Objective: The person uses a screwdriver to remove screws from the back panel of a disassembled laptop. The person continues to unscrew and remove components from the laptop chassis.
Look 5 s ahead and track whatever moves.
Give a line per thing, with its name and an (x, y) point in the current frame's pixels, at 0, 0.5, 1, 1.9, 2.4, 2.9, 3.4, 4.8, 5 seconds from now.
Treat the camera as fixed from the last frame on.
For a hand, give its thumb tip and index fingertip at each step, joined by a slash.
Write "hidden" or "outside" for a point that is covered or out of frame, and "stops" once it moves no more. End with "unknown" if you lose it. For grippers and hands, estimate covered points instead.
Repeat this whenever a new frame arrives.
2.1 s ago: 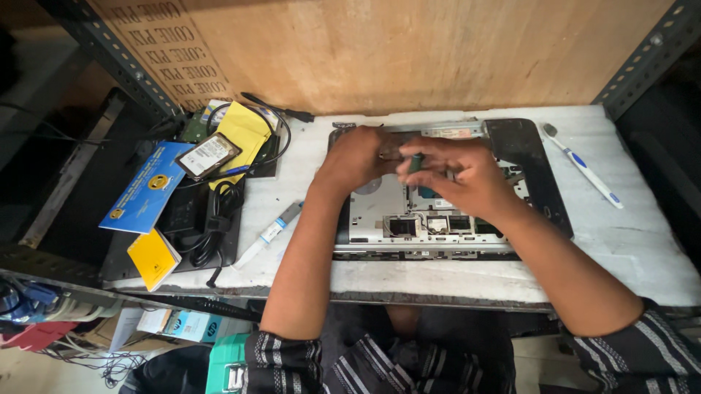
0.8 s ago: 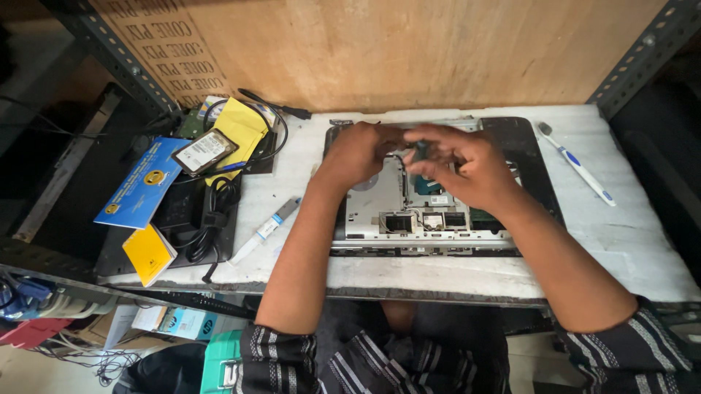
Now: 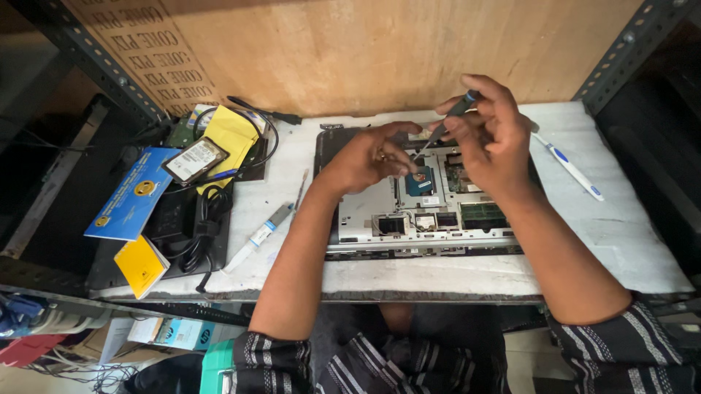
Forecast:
green-handled precision screwdriver: (445, 124) (440, 127) (463, 107) (453, 154) (449, 158) (458, 155) (459, 157) (461, 153) (461, 148)
left hand: (406, 172)/(420, 131) (407, 172)/(423, 132) (385, 143)/(387, 111) (372, 141)/(373, 124) stops
right hand: (450, 119)/(467, 78) (445, 123)/(459, 82) (468, 98)/(482, 53) (452, 151)/(444, 117) (456, 160)/(437, 126) (461, 162)/(443, 128) (454, 148)/(440, 129) (452, 164)/(443, 135) (457, 161)/(442, 133)

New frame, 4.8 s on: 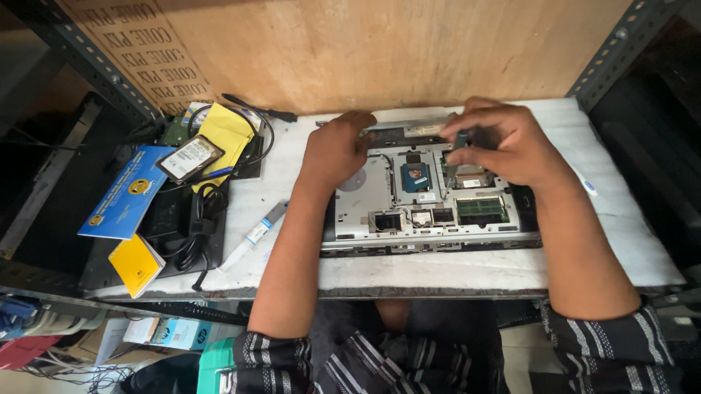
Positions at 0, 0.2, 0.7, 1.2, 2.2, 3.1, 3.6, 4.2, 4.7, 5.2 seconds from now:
green-handled precision screwdriver: (457, 151) (457, 145) (455, 143) (453, 143) (448, 143) (449, 157) (459, 133) (440, 103) stops
left hand: (369, 139)/(372, 124) (369, 139)/(372, 123) (368, 139)/(370, 124) (368, 138)/(370, 123) (342, 135)/(345, 126) (255, 205)/(243, 191) (352, 147)/(348, 137) (373, 141)/(374, 128) (392, 157)/(395, 152) (381, 152)/(393, 136)
right hand: (447, 162)/(439, 133) (453, 159)/(438, 131) (446, 156)/(435, 129) (442, 156)/(432, 127) (448, 155)/(431, 123) (439, 137)/(442, 123) (461, 111)/(467, 98) (447, 74)/(454, 55) (449, 83)/(457, 61) (456, 77)/(460, 58)

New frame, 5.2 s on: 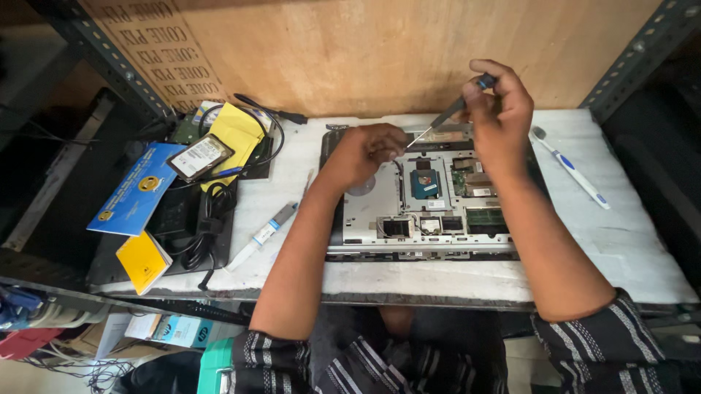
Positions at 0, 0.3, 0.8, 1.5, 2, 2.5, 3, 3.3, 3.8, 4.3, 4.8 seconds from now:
green-handled precision screwdriver: (451, 111) (449, 109) (448, 111) (449, 108) (445, 100) (421, 116) (414, 121) stops
left hand: (391, 157)/(403, 142) (394, 149)/(402, 135) (392, 145)/(398, 133) (394, 145)/(401, 131) (400, 150)/(409, 135) (392, 148)/(404, 137) (392, 148)/(405, 139) (393, 147)/(406, 138) (392, 149)/(405, 139) (399, 152)/(403, 139) (412, 141)/(408, 122)
right hand: (468, 86)/(473, 68) (464, 87)/(472, 66) (462, 90)/(473, 68) (455, 93)/(472, 61) (438, 104)/(479, 52) (418, 121)/(435, 72) (409, 127)/(423, 76) (410, 127)/(423, 76) (408, 128)/(422, 79) (412, 123)/(420, 74) (401, 122)/(410, 79)

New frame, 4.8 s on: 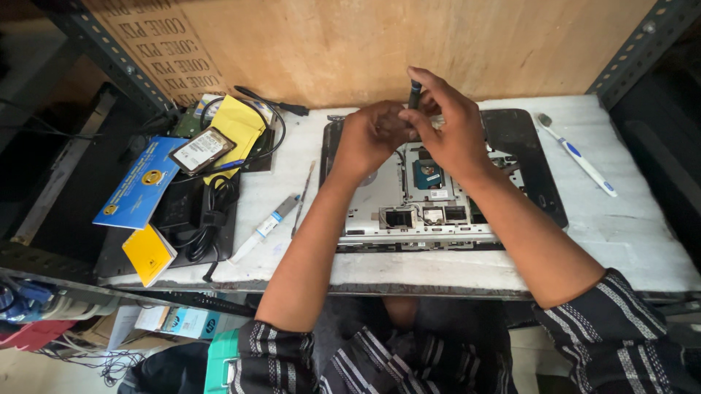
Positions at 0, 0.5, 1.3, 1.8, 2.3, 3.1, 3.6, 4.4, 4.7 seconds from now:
green-handled precision screwdriver: (412, 111) (421, 107) (425, 107) (427, 103) (424, 107) (420, 111) (416, 114) stops
left hand: (413, 133)/(409, 113) (385, 153)/(401, 139) (398, 155)/(408, 137) (402, 153)/(408, 139) (399, 154)/(408, 139) (399, 155)/(410, 138) (399, 150)/(409, 135) (400, 151)/(407, 139) (398, 152)/(405, 140)
right hand: (402, 114)/(410, 69) (414, 103)/(429, 58) (420, 99)/(441, 52) (419, 101)/(443, 53) (420, 102)/(435, 57) (416, 108)/(431, 64) (417, 111)/(422, 68) (412, 112)/(418, 69) (408, 111)/(419, 65)

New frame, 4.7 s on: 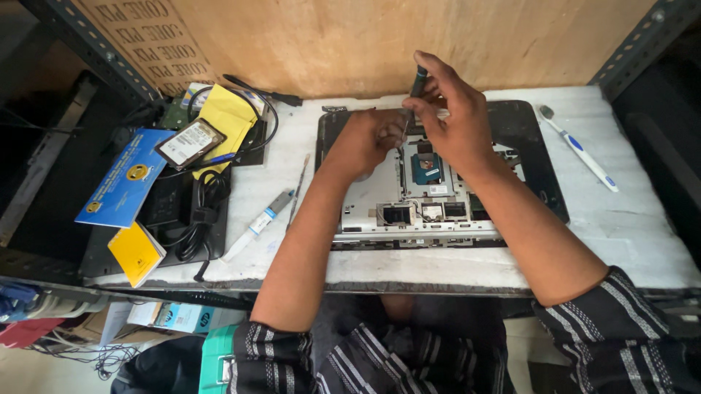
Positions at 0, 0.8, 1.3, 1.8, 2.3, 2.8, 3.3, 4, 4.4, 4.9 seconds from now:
right hand: (407, 101)/(419, 52) (406, 102)/(401, 53) (409, 102)/(411, 51) (401, 99)/(417, 55) (403, 98)/(422, 50) (404, 97)/(425, 48) (404, 99)/(421, 52) (409, 98)/(417, 45) (408, 99)/(415, 47) (399, 100)/(403, 53)

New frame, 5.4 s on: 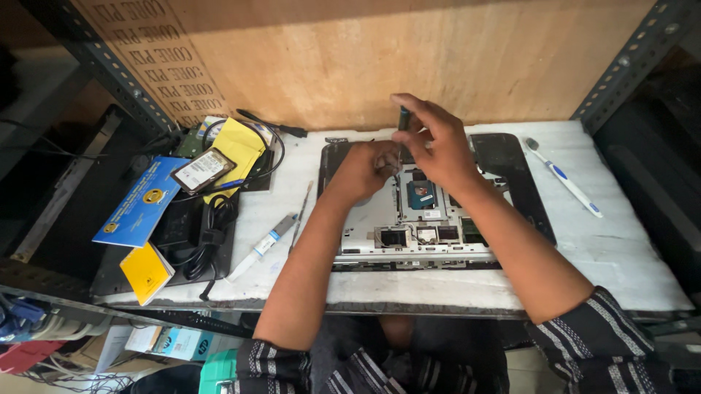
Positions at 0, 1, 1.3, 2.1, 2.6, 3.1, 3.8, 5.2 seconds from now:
left hand: (393, 171)/(400, 155) (399, 155)/(404, 128) (394, 149)/(399, 132) (401, 160)/(403, 146) (401, 153)/(400, 142) (393, 150)/(395, 136) (393, 156)/(400, 139) (402, 161)/(393, 157)

